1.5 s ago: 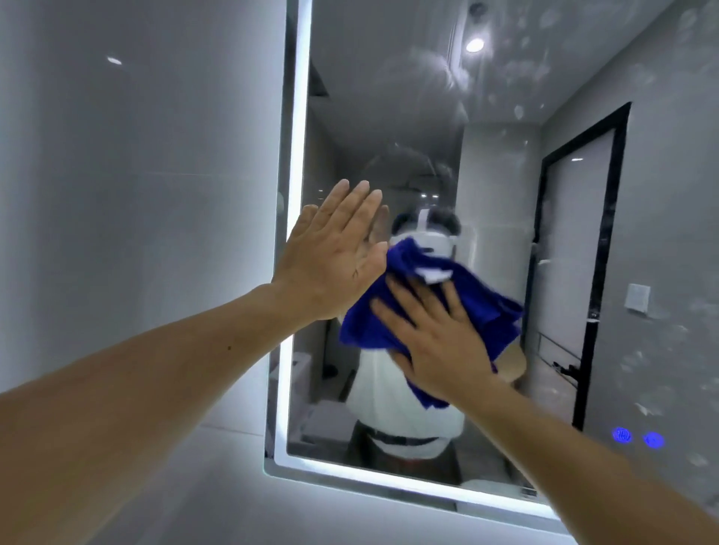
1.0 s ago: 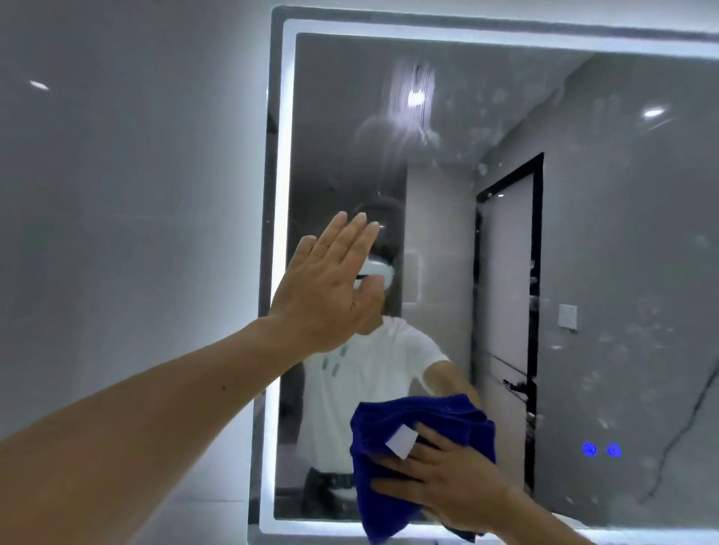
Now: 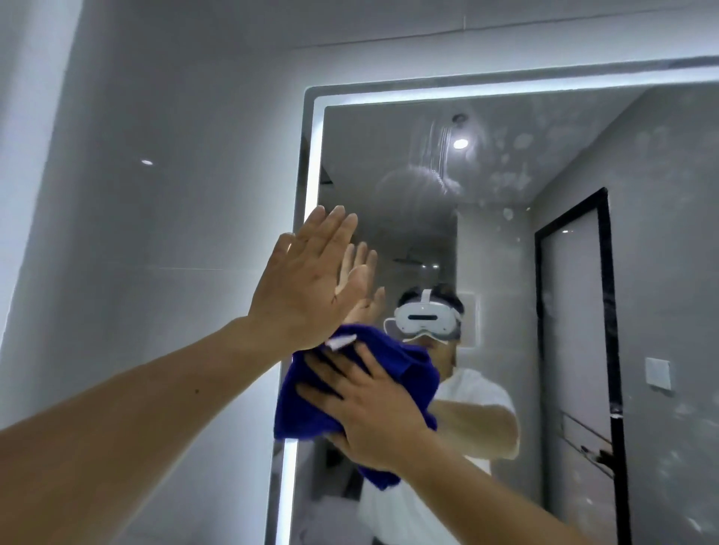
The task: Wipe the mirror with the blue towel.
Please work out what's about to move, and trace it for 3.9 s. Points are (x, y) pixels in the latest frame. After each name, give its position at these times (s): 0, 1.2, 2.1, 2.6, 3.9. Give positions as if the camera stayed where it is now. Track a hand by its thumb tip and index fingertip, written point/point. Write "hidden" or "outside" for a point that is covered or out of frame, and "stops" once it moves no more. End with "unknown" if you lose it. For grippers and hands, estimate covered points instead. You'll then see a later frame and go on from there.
blue towel: (359, 396) (398, 312) (396, 189) (393, 288) (463, 236)
left hand: (358, 262)/(350, 212) (370, 232)/(361, 186) (312, 192)/(304, 146) (334, 193)/(326, 148) (406, 171)/(392, 122)
right hand: (327, 422)/(303, 382) (357, 333)/(345, 291) (349, 191)/(357, 145) (358, 304)/(345, 265) (422, 246)/(412, 201)

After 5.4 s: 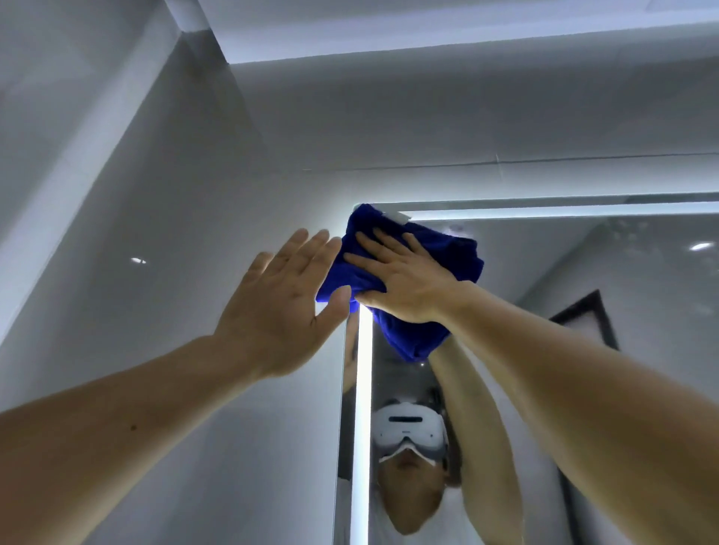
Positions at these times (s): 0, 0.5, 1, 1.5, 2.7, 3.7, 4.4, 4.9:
blue towel: (402, 275) (459, 342) (394, 235) (452, 298) (593, 285) (628, 258) outside (645, 306)
left hand: (344, 286)/(336, 231) (323, 303)/(318, 247) (286, 300)/(290, 242) (389, 320)/(376, 267) (657, 297)/(583, 235) (627, 306)/(580, 243) (634, 353)/(565, 293) (591, 357)/(540, 292)
right hand: (355, 289)/(343, 249) (421, 352)/(400, 304) (349, 237)/(348, 201) (405, 298)/(403, 255) (552, 281)/(540, 239) (585, 248)/(582, 206) outside/(625, 510) (592, 300)/(598, 255)

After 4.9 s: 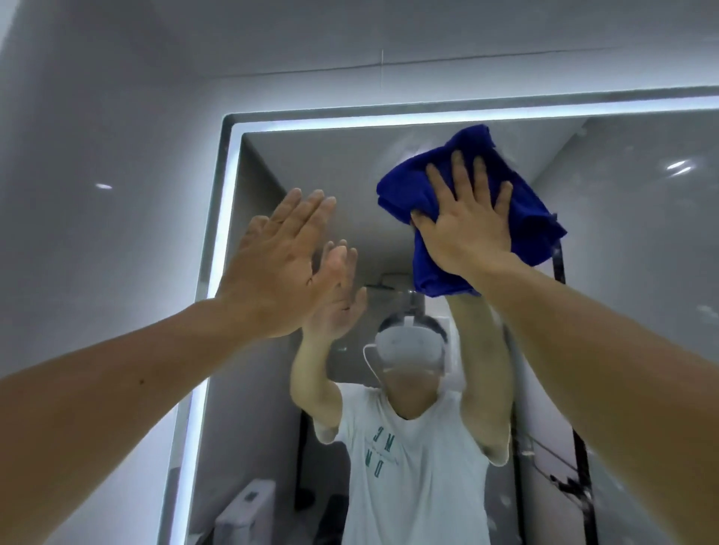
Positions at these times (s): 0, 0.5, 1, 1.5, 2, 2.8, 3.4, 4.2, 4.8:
blue towel: (467, 211) (433, 465) (462, 295) (367, 447) (471, 403) (510, 418) (537, 314) outside (436, 493)
left hand: (337, 246)/(329, 194) (345, 258)/(334, 209) (319, 261)/(312, 210) (319, 294)/(311, 244) (344, 300)/(337, 249) (395, 292)/(376, 239) (422, 297)/(400, 241) (406, 379)/(384, 321) (329, 364)/(316, 305)
right hand: (420, 206)/(435, 162) (402, 507)/(363, 450) (407, 306)/(407, 254) (334, 484)/(312, 419) (435, 432)/(405, 377) (461, 446)/(441, 382) (489, 330)/(475, 278) outside (394, 522)/(371, 459)

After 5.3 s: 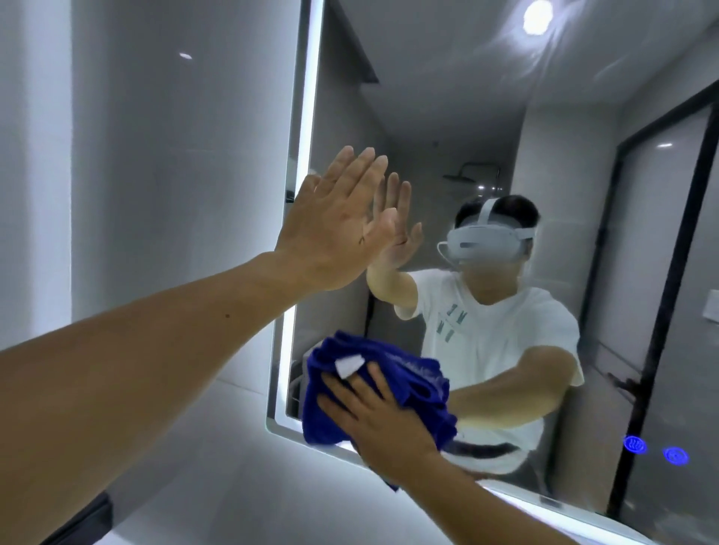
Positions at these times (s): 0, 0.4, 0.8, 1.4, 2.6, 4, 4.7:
blue towel: (376, 400) (539, 423) (703, 142) (701, 291) outside outside outside
left hand: (389, 207)/(380, 156) (451, 196)/(440, 139) (557, 159)/(539, 94) (622, 116)/(606, 47) (594, 43)/outside (572, 81)/(559, 11) outside
right hand: (370, 427)/(330, 391) (525, 450)/(478, 410) (624, 150)/(654, 82) (633, 315)/(618, 252) outside outside outside

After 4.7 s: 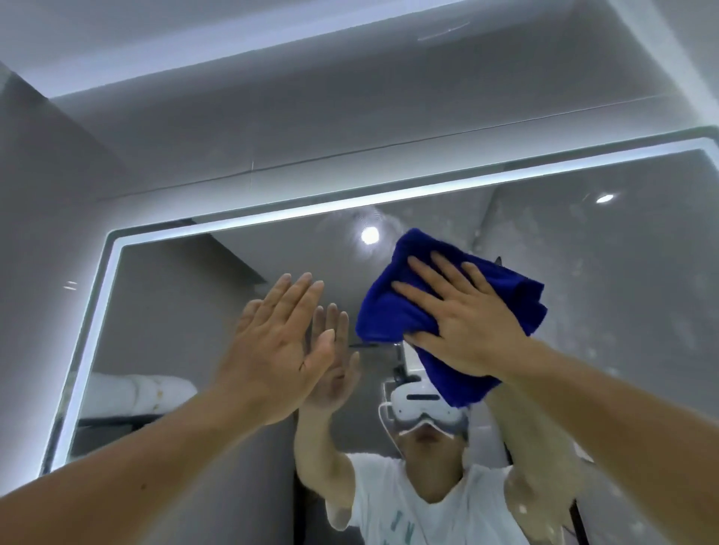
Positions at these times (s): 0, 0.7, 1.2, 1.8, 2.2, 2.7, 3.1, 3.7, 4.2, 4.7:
blue towel: (452, 311) (338, 317) (366, 365) (350, 374) (351, 375) (357, 362) (368, 256) (395, 383) (381, 235) (423, 303)
left hand: (326, 330)/(315, 273) (264, 330)/(261, 280) (300, 367)/(298, 311) (345, 376)/(339, 326) (374, 369)/(347, 328) (411, 357)/(382, 313) (414, 244)/(362, 203) (455, 382)/(417, 322) (433, 217)/(390, 184) (478, 310)/(460, 252)
right hand: (406, 324)/(396, 274) (292, 346)/(276, 300) (324, 395)/(322, 335) (384, 359)/(367, 319) (394, 356)/(381, 322) (423, 338)/(415, 286) (487, 342)/(479, 289) (500, 372)/(478, 306) (544, 361)/(514, 295) (536, 365)/(505, 302)

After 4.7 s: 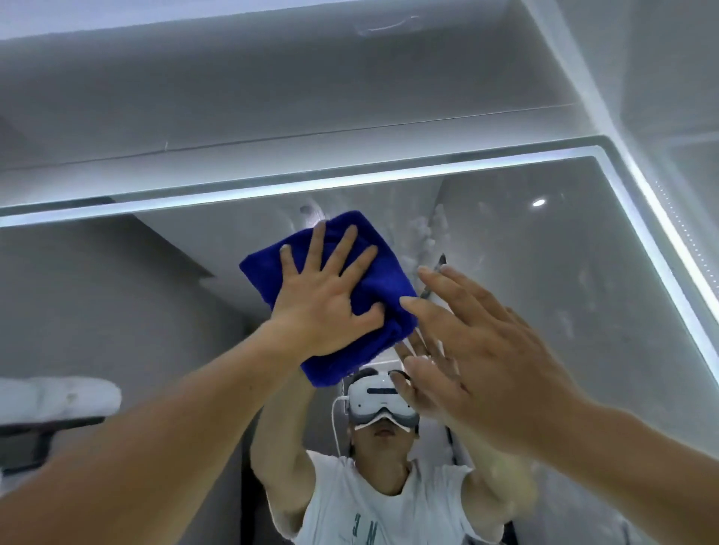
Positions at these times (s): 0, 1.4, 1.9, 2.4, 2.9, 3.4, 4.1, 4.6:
blue towel: (333, 294) (357, 359) (314, 286) (362, 267) outside (335, 459) outside outside
left hand: (385, 302)/(372, 244) (409, 380)/(412, 308) (356, 274)/(335, 222) (415, 272)/(402, 216) outside/(451, 520) (389, 498)/(392, 401) outside outside
right hand: (409, 354)/(394, 292) (419, 318)/(419, 258) (449, 347)/(436, 282) (451, 343)/(445, 285) (411, 400)/(409, 326) (415, 412)/(415, 340) (395, 490)/(387, 398) (431, 488)/(417, 399)

